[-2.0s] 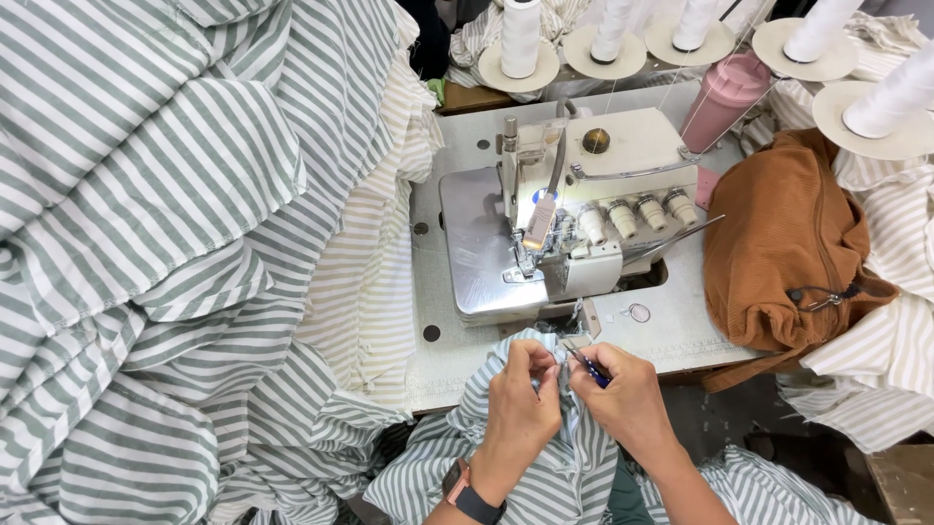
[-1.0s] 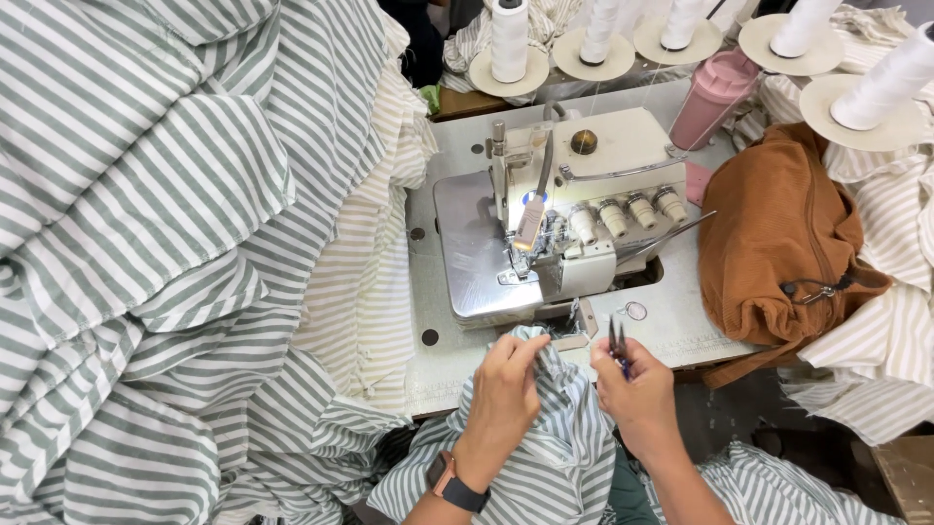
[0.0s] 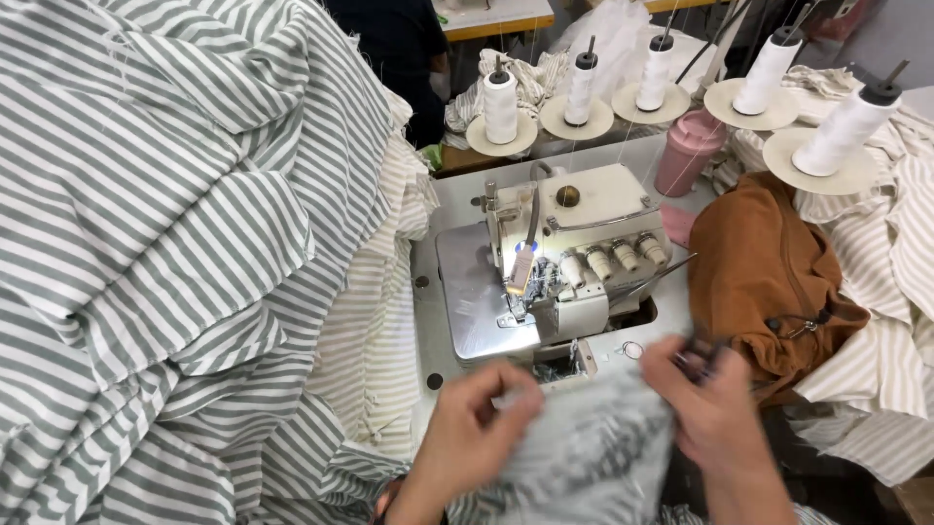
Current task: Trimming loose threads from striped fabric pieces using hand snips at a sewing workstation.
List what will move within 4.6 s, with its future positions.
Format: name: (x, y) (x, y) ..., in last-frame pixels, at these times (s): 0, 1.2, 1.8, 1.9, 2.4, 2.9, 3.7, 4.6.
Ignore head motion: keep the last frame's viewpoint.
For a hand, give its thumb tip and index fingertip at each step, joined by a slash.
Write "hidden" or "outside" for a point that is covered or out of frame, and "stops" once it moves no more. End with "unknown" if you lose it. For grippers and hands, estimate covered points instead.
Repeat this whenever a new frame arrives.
dark blue thread snips: (698, 362) (557, 388) (556, 388) (556, 388) (554, 387) (585, 371) (615, 385) (620, 408)
green and white striped garment: (584, 459) (524, 460) (522, 460) (523, 460) (526, 465) (535, 467) (548, 461) (559, 483)
left hand: (539, 396)/(537, 406) (519, 360)/(518, 384) (522, 362)/(529, 375) (522, 363)/(528, 374) (525, 362)/(536, 371) (534, 376)/(530, 373) (536, 367)/(524, 378) (544, 401)/(551, 414)
right hand: (644, 358)/(655, 370) (541, 392)/(532, 375) (540, 392)/(531, 375) (540, 392)/(531, 375) (538, 394)/(543, 371) (566, 377)/(566, 381) (598, 388)/(581, 383) (597, 409)/(598, 388)

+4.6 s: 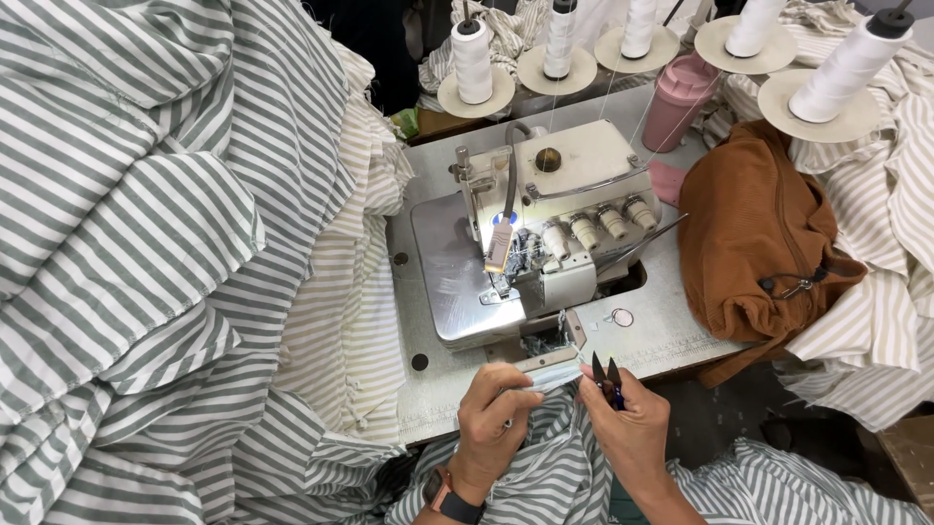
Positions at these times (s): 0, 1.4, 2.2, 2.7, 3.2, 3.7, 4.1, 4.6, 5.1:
dark blue thread snips: (609, 384) (577, 394) (577, 393) (578, 389) (589, 372) (585, 372) (585, 383) (580, 393) (580, 391)
left hand: (528, 385)/(536, 398) (537, 363)/(523, 376) (534, 365)/(520, 377) (538, 365)/(527, 376) (544, 375)/(529, 368) (545, 379)/(529, 363) (544, 383)/(526, 364) (555, 395)/(530, 367) (553, 395)/(535, 372)
right hand: (585, 386)/(586, 363) (560, 394)/(553, 372) (559, 395)/(551, 375) (555, 399)/(558, 371) (570, 382)/(565, 367) (573, 387)/(561, 356) (573, 397)/(569, 383) (570, 405)/(565, 396) (570, 406)/(565, 385)

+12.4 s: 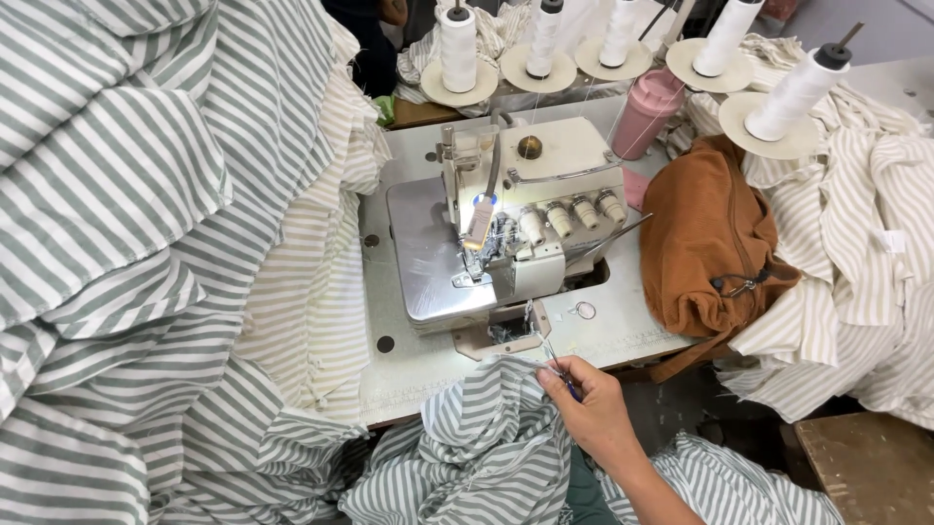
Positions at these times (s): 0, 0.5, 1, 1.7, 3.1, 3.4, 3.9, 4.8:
dark blue thread snips: (562, 375) (565, 374) (558, 377) (556, 368) (516, 369) (518, 368) (515, 371) (518, 389)
right hand: (543, 374)/(539, 386) (544, 377)/(546, 385) (528, 377)/(525, 385) (527, 368)/(524, 372) (505, 376)/(494, 363) (506, 374)/(496, 359) (508, 367)/(497, 376) (510, 356)/(509, 380)

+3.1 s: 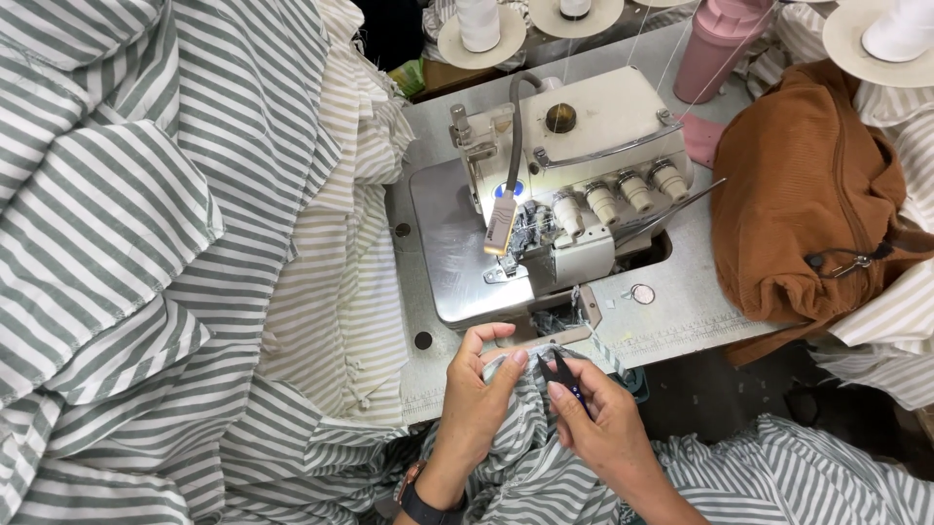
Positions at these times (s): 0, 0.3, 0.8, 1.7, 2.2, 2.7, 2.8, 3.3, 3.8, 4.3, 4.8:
dark blue thread snips: (565, 379) (566, 377) (563, 382) (567, 400) (564, 392) (571, 391) (569, 391) (562, 360) (602, 373) (583, 409) (574, 415)
green and white striped garment: (528, 459) (528, 460) (529, 469) (537, 482) (535, 475) (537, 476) (535, 476) (542, 476) (557, 491) (553, 508) (550, 514)
left hand: (523, 352)/(517, 333) (524, 350)/(518, 333) (528, 352)/(524, 344) (542, 362)/(541, 358) (536, 359)/(536, 359) (542, 363)/(540, 362) (542, 362)/(539, 361) (538, 366)/(535, 356) (562, 407)/(546, 388) (528, 414)/(512, 427) (525, 435)/(528, 416)
right hand: (552, 388)/(540, 371) (553, 386)/(541, 367) (555, 379)/(543, 387) (557, 363)/(558, 389) (552, 366)/(547, 385) (564, 362)/(558, 379) (563, 362)/(556, 378) (554, 374)/(560, 371) (569, 385)/(574, 386) (551, 416)/(546, 416) (541, 421)/(540, 413)

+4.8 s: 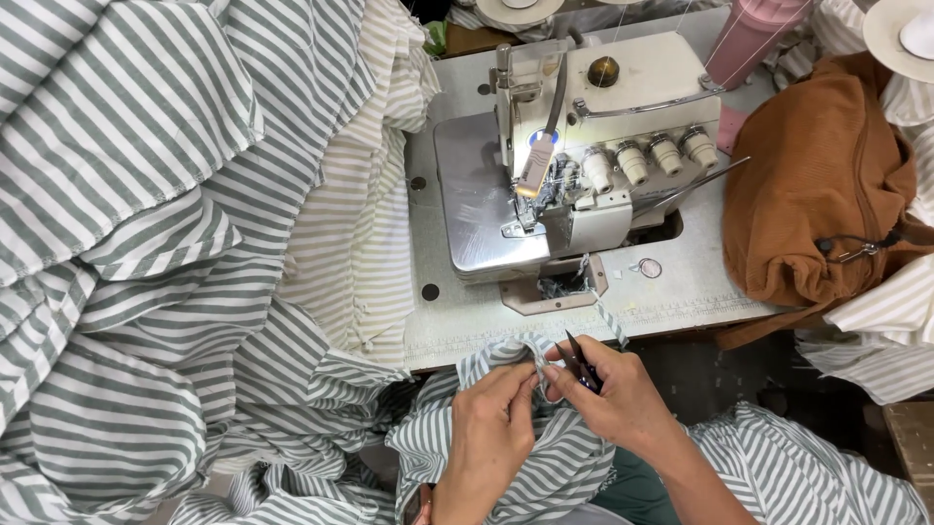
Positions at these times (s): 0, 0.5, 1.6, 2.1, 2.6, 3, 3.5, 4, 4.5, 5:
dark blue thread snips: (582, 367) (576, 367) (589, 347) (591, 334) (590, 305) (606, 308) (610, 361) (611, 363) (604, 343) (586, 320)
green and white striped garment: (552, 455) (552, 457) (548, 448) (544, 439) (548, 411) (560, 408) (570, 421) (579, 425) (564, 422) (567, 421)
left hand: (534, 380)/(538, 363) (539, 373)/(546, 377) (552, 353)/(557, 358) (548, 342)/(556, 348) (549, 314)/(558, 314) (560, 311)/(568, 313) (570, 319)/(579, 324) (572, 325)/(577, 329) (567, 312)/(576, 321) (567, 313)/(572, 318)
right hand: (550, 370)/(548, 364) (552, 369)/(575, 384) (560, 353)/(558, 360) (560, 343)/(560, 347) (562, 309)/(558, 320) (575, 307)/(583, 323) (594, 321)/(580, 360) (595, 324)/(584, 362) (595, 312)/(603, 364) (586, 323)/(593, 361)

